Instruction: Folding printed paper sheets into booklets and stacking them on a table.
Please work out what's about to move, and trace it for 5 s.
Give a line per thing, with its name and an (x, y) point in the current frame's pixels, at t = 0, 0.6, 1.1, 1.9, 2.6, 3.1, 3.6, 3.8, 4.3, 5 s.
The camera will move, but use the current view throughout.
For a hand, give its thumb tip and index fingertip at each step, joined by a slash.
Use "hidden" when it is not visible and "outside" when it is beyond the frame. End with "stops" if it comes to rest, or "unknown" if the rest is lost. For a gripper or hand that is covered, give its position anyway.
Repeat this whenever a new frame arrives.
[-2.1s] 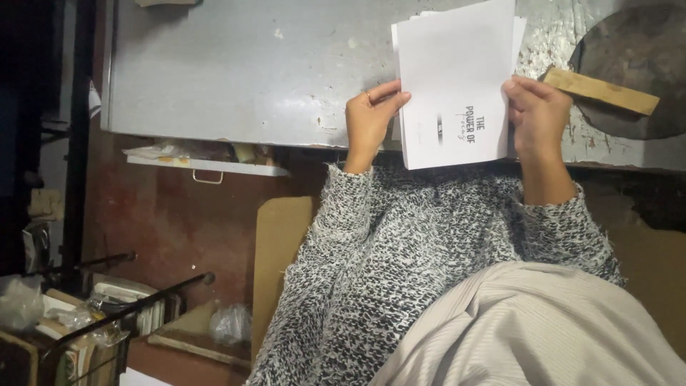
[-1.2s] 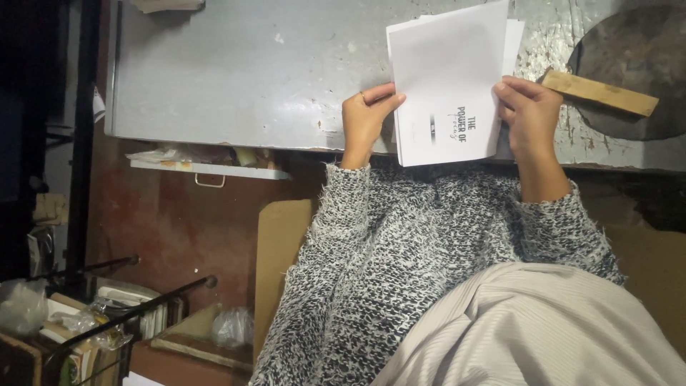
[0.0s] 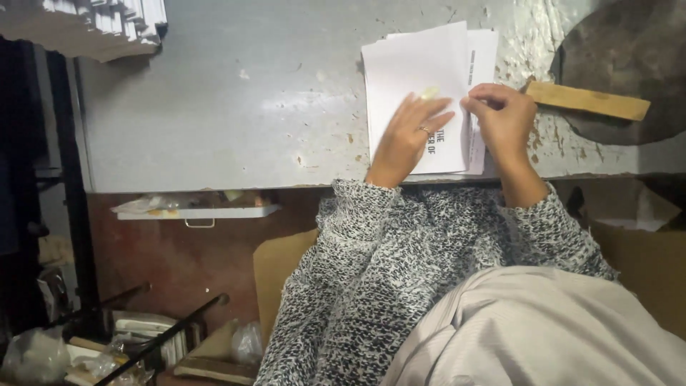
stack of folded printed sheets: (422, 99) (424, 100) (425, 100) (421, 103) (430, 105) (432, 105) (434, 105) (435, 104) (422, 125) (454, 143)
flat wooden folding stick: (587, 101) (587, 101) (587, 101) (505, 88) (510, 124) (508, 136) (550, 89) (567, 69) (569, 78) (569, 78)
left hand: (435, 120)/(454, 110) (444, 129)/(460, 109) (445, 129)/(460, 109) (446, 131)/(425, 72) (450, 135)/(431, 73) (450, 133)/(430, 72) (448, 133)/(431, 73) (449, 132)/(438, 75) (337, 173)/(355, 190) (408, 174)/(394, 155)
right hand: (465, 102)/(469, 94) (473, 90)/(474, 87) (468, 96)/(468, 97) (462, 106)/(453, 88) (471, 141)/(455, 128) (474, 141)/(457, 119) unknown

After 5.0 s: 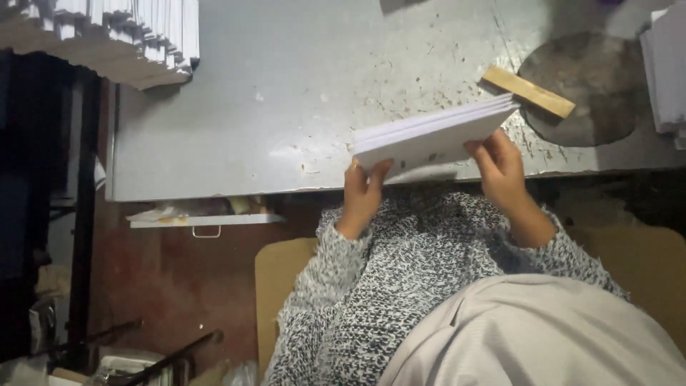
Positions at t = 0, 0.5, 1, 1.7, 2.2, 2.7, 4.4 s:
stack of folded printed sheets: (434, 136) (443, 130) (442, 112) (416, 136) (415, 143) (414, 142) (425, 142)
left hand: (396, 161)/(385, 148) (411, 144)/(379, 112) (402, 150)/(393, 134) (411, 173)/(396, 167) (418, 183)/(400, 179) (413, 182)/(401, 179) (399, 174)/(401, 178)
right hand: (468, 147)/(464, 131) (472, 128)/(492, 90) (478, 136)/(482, 111) (444, 146)/(463, 119) (449, 153)/(461, 126) (453, 137)/(459, 122) (501, 66)/(504, 54)

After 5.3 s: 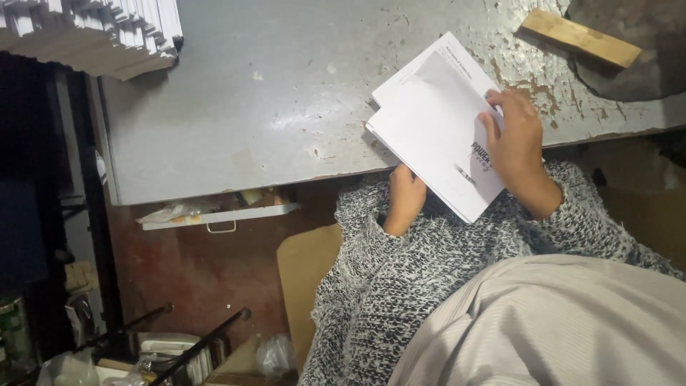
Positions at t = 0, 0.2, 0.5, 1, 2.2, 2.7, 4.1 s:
stack of folded printed sheets: (439, 131) (436, 132) (436, 132) (436, 132) (450, 115) (451, 117) (483, 114)
left hand: (424, 152)/(431, 156) (423, 151)/(431, 156) (421, 151)/(431, 156) (418, 149)/(432, 156) (425, 161)/(428, 162) (422, 159)/(423, 173) (431, 152)/(410, 124)
right hand: (483, 114)/(489, 104) (478, 115)/(484, 106) (478, 116)/(483, 106) (473, 115)/(479, 104) (500, 102)/(507, 98) (492, 116)/(507, 95) (547, 109)/(563, 68)

